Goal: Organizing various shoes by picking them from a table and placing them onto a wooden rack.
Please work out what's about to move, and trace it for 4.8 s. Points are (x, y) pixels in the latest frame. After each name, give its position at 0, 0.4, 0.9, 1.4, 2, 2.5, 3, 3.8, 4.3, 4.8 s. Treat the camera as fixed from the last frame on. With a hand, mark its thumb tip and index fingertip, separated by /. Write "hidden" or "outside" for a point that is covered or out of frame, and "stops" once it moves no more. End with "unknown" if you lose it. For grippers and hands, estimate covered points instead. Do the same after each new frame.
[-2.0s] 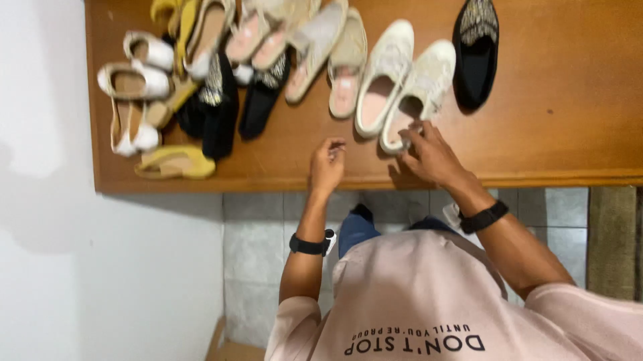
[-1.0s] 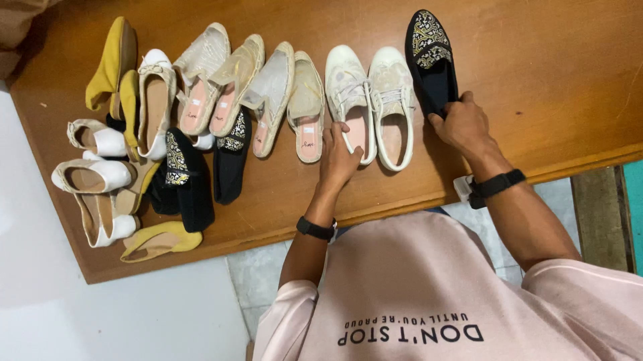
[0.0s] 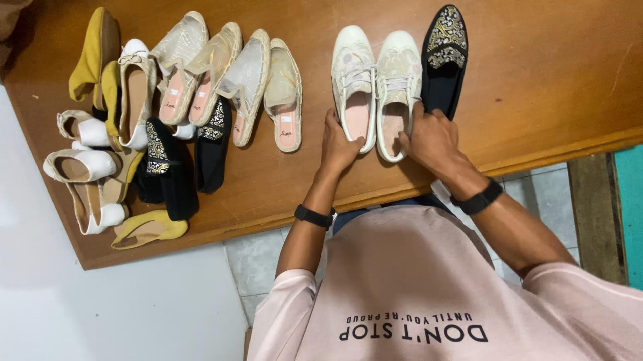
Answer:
white floral lace-up shoe: (355, 88) (346, 97) (343, 96) (325, 133) (326, 133) (411, 132) (622, 251) outside outside outside
white floral lace-up shoe: (398, 94) (385, 88) (382, 80) (375, 117) (372, 121) (451, 138) (600, 254) outside outside outside
left hand: (361, 138)/(329, 106) (362, 141)/(346, 118) (345, 146)/(331, 124) (323, 164)/(308, 150) (333, 171)/(312, 146) (379, 181)/(376, 146) (533, 256)/(559, 227) outside outside outside
right hand: (402, 134)/(417, 107) (409, 120)/(414, 94) (398, 133)/(414, 92) (388, 156)/(400, 128) (366, 168)/(388, 139) (422, 205)/(465, 167) (559, 300)/(602, 285) outside outside outside

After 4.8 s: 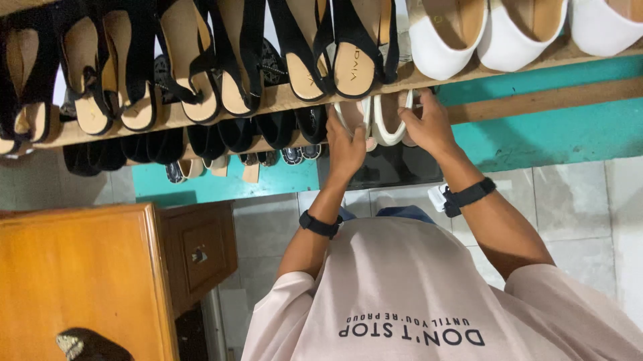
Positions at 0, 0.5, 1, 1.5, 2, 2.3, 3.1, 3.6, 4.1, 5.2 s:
white floral lace-up shoe: (354, 115) (358, 115) (356, 113) (328, 123) hidden hidden hidden hidden hidden hidden
white floral lace-up shoe: (393, 115) (394, 113) (393, 110) (362, 124) stops
black loafer with gold embroidery: (92, 347) (92, 347) (92, 347) (92, 347) (92, 347) (92, 347) (77, 360) outside outside outside
left hand: (361, 127)/(332, 107) (354, 122)/(333, 102) (353, 116)/(331, 104) (290, 215)/(294, 198) (179, 357)/(182, 345) outside outside outside outside outside
right hand: (402, 109)/(412, 90) (402, 102)/(413, 87) (401, 103)/(411, 95) (370, 141)/(365, 133) (193, 287)/(189, 291) (153, 309)/(151, 312) outside outside outside outside

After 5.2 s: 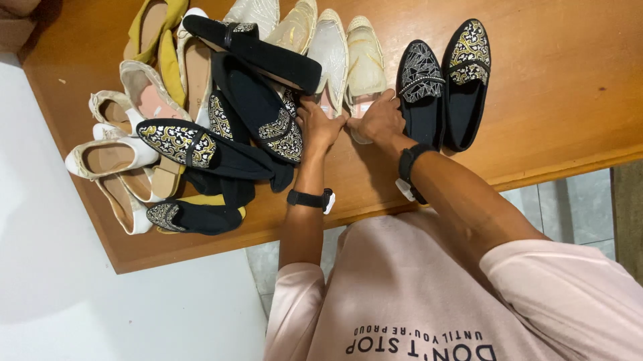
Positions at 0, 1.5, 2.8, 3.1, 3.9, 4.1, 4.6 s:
white mesh espadrille mule: (327, 62) (382, 98) (430, 101) (486, 118) outside outside outside
beige mesh mule with yellow streaks: (365, 72) (418, 97) (493, 100) (545, 122) outside outside outside
left hand: (346, 116)/(302, 95) (394, 148)/(363, 117) (414, 135)/(416, 121) (456, 150)/(463, 138) outside outside outside
right hand: (346, 123)/(386, 98) (415, 137)/(421, 120) (486, 125)/(478, 118) (527, 151)/(528, 138) outside outside outside

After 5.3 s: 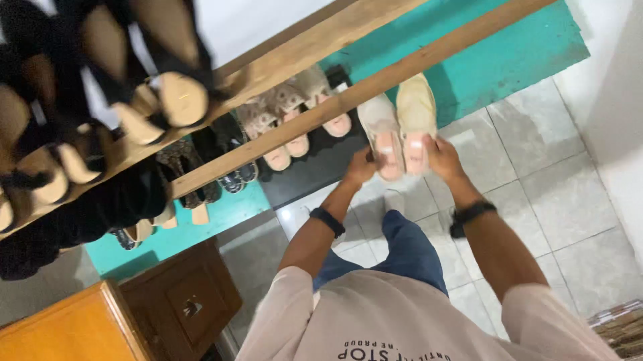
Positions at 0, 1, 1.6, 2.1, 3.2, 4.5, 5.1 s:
white mesh espadrille mule: (381, 135) (361, 86) (340, 117) stops
beige mesh mule with yellow streaks: (417, 122) (385, 83) (372, 102) stops
left hand: (388, 164)/(384, 152) (374, 118)/(360, 107) (283, 262)/(282, 256) outside outside outside outside
right hand: (426, 141)/(423, 144) (400, 100)/(404, 83) (346, 206)/(342, 202) outside outside outside outside

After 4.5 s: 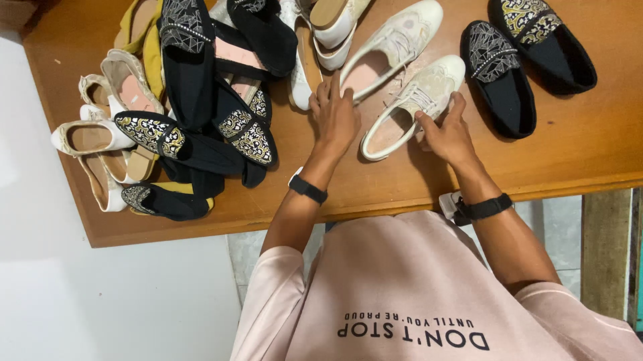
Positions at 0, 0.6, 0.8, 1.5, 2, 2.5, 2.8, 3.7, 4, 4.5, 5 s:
white floral lace-up shoe: (392, 50) (367, 109) (366, 109) (380, 115) (375, 103) (385, 113) (396, 129) (534, 225) outside outside outside
white floral lace-up shoe: (415, 106) (408, 108) (408, 108) (417, 103) (421, 91) (433, 99) (443, 122) (568, 239) outside outside outside
left hand: (355, 112)/(350, 95) (359, 166)/(353, 171) (338, 145)/(333, 148) (394, 157)/(369, 144) (391, 144)/(373, 127) (403, 159)/(377, 136) (398, 179)/(386, 154) (493, 271)/(503, 228) (591, 354)/(608, 306) outside outside
right hand: (423, 114)/(455, 93) (435, 103)/(451, 84) (431, 115)/(438, 103) (435, 144)/(438, 122) (441, 148)/(445, 103) (439, 160)/(451, 109) (446, 173)/(454, 148) (552, 293)/(585, 273) outside outside outside

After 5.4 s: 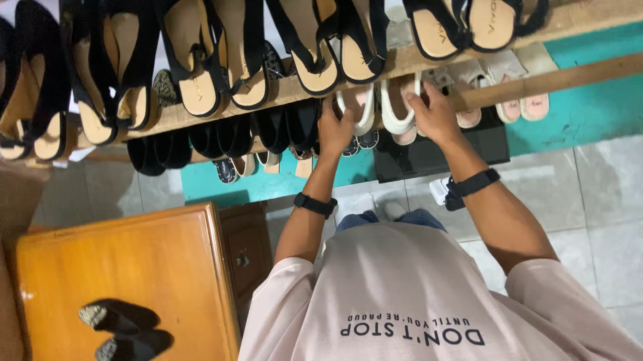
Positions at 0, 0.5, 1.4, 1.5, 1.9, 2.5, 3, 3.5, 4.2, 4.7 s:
white floral lace-up shoe: (356, 108) (361, 108) (348, 138) (348, 138) hidden hidden hidden hidden hidden hidden
white floral lace-up shoe: (400, 103) (400, 103) (381, 154) (381, 154) hidden hidden hidden hidden hidden hidden
left hand: (350, 108)/(331, 93) (352, 108)/(337, 98) outside outside outside outside outside outside outside outside
right hand: (411, 94)/(425, 80) (411, 97)/(415, 82) (309, 245)/(304, 243) (286, 275)/(282, 274) outside outside outside outside outside outside

